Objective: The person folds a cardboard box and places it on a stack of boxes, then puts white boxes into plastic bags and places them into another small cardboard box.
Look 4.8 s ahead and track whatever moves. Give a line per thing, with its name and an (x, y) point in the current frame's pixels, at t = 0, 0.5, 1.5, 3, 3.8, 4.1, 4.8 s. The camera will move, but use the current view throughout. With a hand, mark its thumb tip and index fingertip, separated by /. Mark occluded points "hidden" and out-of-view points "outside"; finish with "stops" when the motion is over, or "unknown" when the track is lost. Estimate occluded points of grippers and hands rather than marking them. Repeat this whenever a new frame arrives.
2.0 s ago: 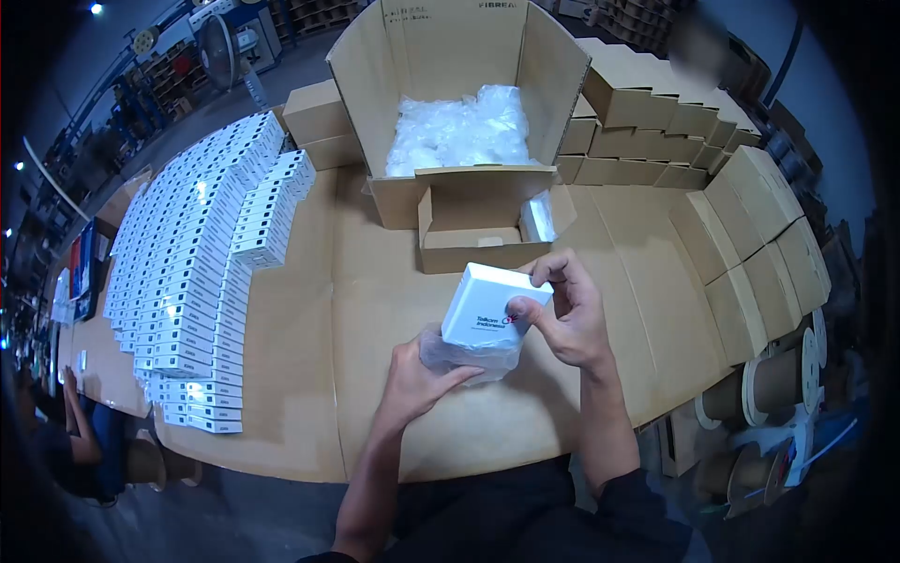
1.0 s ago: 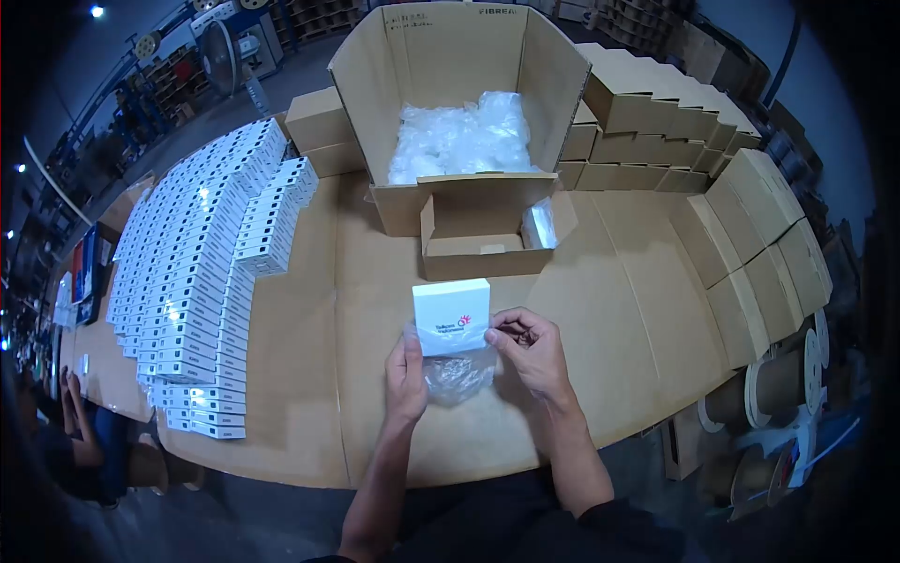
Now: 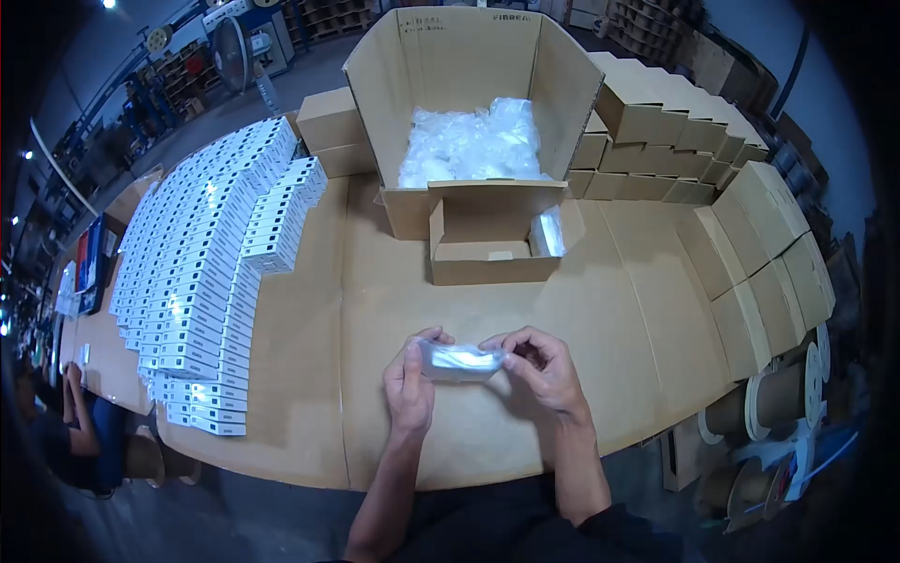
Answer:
small white box with logo: (463, 362) (469, 362) (464, 361) (540, 227) (542, 235) stops
clear plastic bag: (463, 362) (468, 358) (464, 361) (538, 222) (542, 232) stops
left hand: (409, 342)/(437, 330) (406, 339)/(431, 328) (411, 339)/(431, 344) (448, 311)/(441, 260) (440, 309)/(442, 259) (421, 314)/(423, 274) (285, 286)/(266, 252)
right hand: (501, 359)/(500, 355) (472, 372)/(483, 327) (480, 371)/(475, 345) (559, 251)/(568, 252) (540, 246)/(544, 246) (541, 248)/(543, 242) (300, 255)/(279, 230)

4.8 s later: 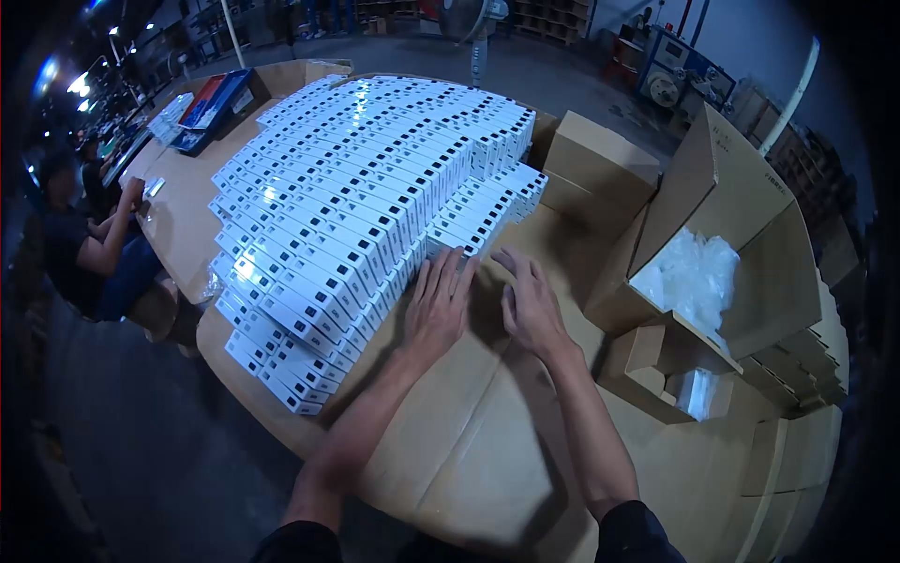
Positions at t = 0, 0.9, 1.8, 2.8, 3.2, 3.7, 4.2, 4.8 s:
small white box with logo: (450, 251) (513, 310) (751, 298) (733, 257) (756, 254) (752, 252) (764, 320) (676, 464)
clear plastic bag: hidden hidden (686, 278) (713, 260) (739, 251) (736, 234) (744, 307) (650, 500)
left hand: (463, 301)/(471, 257) (502, 345)/(515, 334) (686, 286)/(693, 281) (730, 226)/(706, 213) (721, 222)/(706, 197) (730, 201)/(719, 206) (738, 278)/(723, 282) (669, 487)/(685, 487)
right hand: (511, 288)/(506, 250) (546, 346)/(548, 304) (757, 300)/(740, 299) (717, 270)/(725, 263) (751, 250)/(739, 253) (743, 246)/(734, 262) (757, 320)/(745, 321) (652, 492)/(655, 483)

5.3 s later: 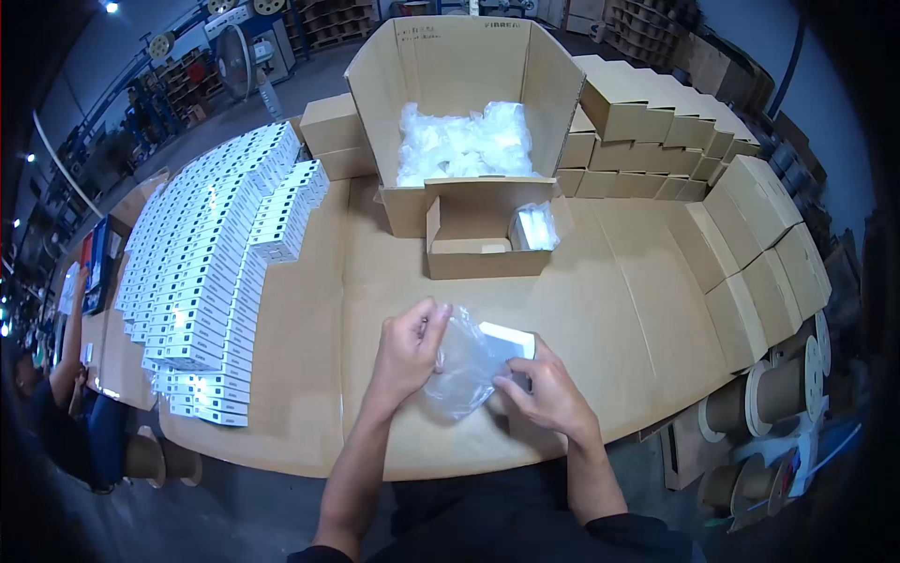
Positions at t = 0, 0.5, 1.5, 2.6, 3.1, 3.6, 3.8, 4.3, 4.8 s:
small white box with logo: (505, 352) (509, 339) (463, 311) (446, 329) (454, 343) stops
clear plastic bag: (461, 363) (456, 335) (457, 359) (446, 357) (453, 338) stops
left hand: (446, 315)/(441, 333) (477, 359)/(444, 320) (464, 371)/(439, 339) (403, 344)/(417, 328) (410, 339)/(416, 312) (426, 336)/(443, 338) (424, 332)/(440, 336) (413, 330)/(403, 317) (443, 359)/(435, 334)
right hand: (498, 382)/(502, 376) (496, 368)/(497, 356) (489, 309)/(506, 288) (485, 334)/(486, 329) (465, 347)/(480, 310) (514, 316)/(508, 314) (483, 358)/(477, 339) (476, 353)/(476, 331) (474, 351)/(476, 324)

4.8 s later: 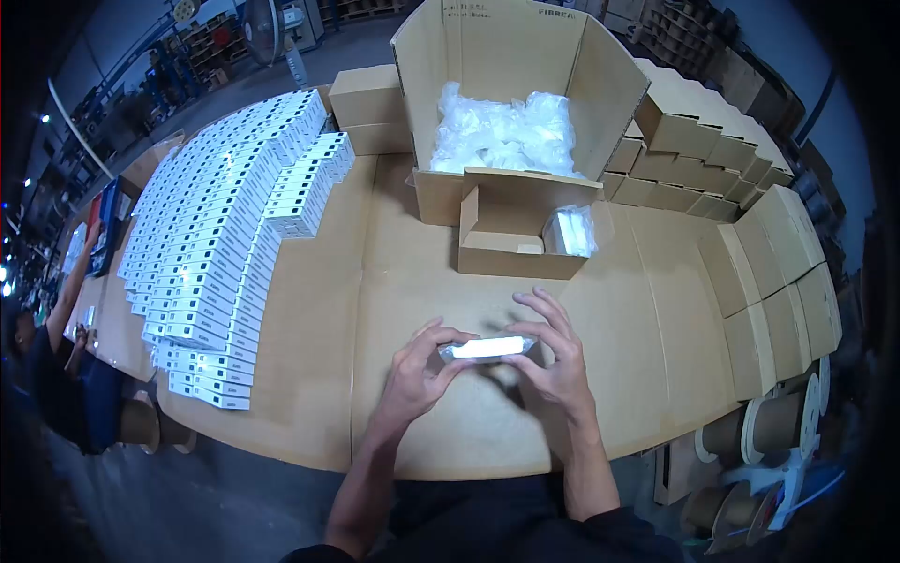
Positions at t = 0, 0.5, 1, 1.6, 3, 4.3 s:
small white box with logo: (487, 349) (506, 304) (563, 217) (559, 228) stops
clear plastic bag: (487, 349) (501, 301) (563, 214) (559, 226) stops
small white box with logo: (290, 227) (290, 227) (290, 227) (290, 227) (288, 229) (522, 95)
left hand: (469, 364)/(464, 338) (482, 309)/(476, 274) (518, 275)/(518, 240) (495, 290)/(521, 265) (280, 251)/(275, 234) (485, 88)/(480, 94)
right hand: (503, 359)/(509, 332) (545, 330)/(537, 322) (573, 243)/(579, 235) (560, 244)/(563, 243) (315, 219)/(315, 183) (505, 107)/(514, 110)

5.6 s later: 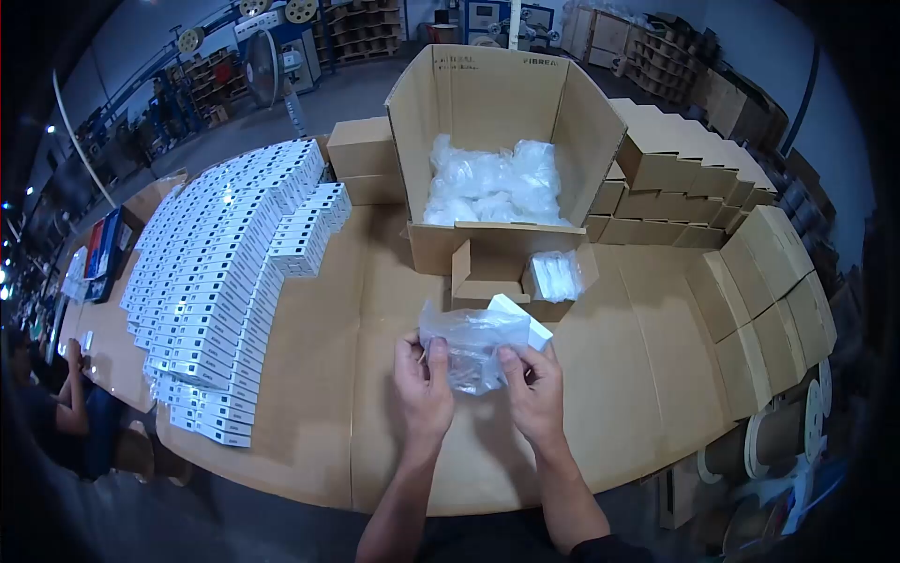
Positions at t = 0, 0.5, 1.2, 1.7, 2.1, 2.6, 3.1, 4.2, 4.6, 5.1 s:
small white box with logo: (519, 327) (522, 356) (529, 342) (519, 370) (527, 370) (497, 314) (475, 346) (473, 379) (474, 376) (469, 387)
clear plastic bag: (471, 345) (448, 349) (480, 374) (473, 375) (470, 361) (470, 391) (461, 391) (471, 369) (469, 368) (466, 382)
left hand: (433, 337)/(431, 334) (402, 345)/(408, 357) (480, 372)/(464, 357) (442, 325)/(428, 315) (493, 388)/(476, 356) (479, 407)/(462, 382) (473, 400)/(461, 379) (425, 373)/(440, 357) (425, 373)/(446, 357) (441, 369)/(456, 366)
right hand: (496, 350)/(495, 346) (509, 383)/(509, 385) (506, 372)/(511, 366) (511, 393)/(512, 393) (507, 392)/(508, 388) (521, 330)/(557, 308) (486, 337)/(506, 317) (516, 358)/(512, 355) (514, 361)/(512, 358) (483, 392)/(479, 377)

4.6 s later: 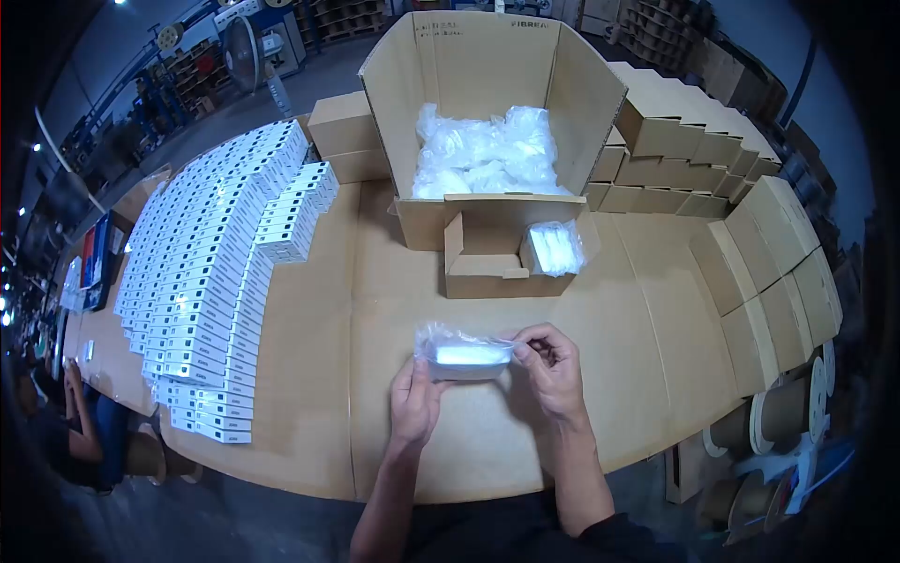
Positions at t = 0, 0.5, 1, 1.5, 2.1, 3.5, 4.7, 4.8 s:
small white box with logo: (471, 360) (467, 371) (468, 366) (483, 363) (480, 370) (530, 244) (490, 243) (490, 243)
clear plastic bag: (465, 352) (464, 366) (466, 360) (480, 363) (480, 370) (530, 241) (490, 243) (490, 243)
small white box with logo: (281, 252) (281, 252) (281, 252) (281, 252) (281, 252) (281, 252) (266, 239) (267, 240)
left hand: (419, 359)/(441, 340) (437, 353)/(453, 349) (429, 346)/(448, 350) (458, 376)/(441, 342) (463, 383)/(467, 366) (473, 319)/(510, 284) (288, 269)/(272, 239) (281, 269)/(272, 239)
right hand: (513, 343)/(511, 339) (481, 376)/(477, 360) (482, 387)/(475, 362) (494, 376)/(495, 350) (512, 379)/(509, 371) (530, 261)/(534, 258) (307, 246)/(287, 217) (310, 246)/(290, 216)

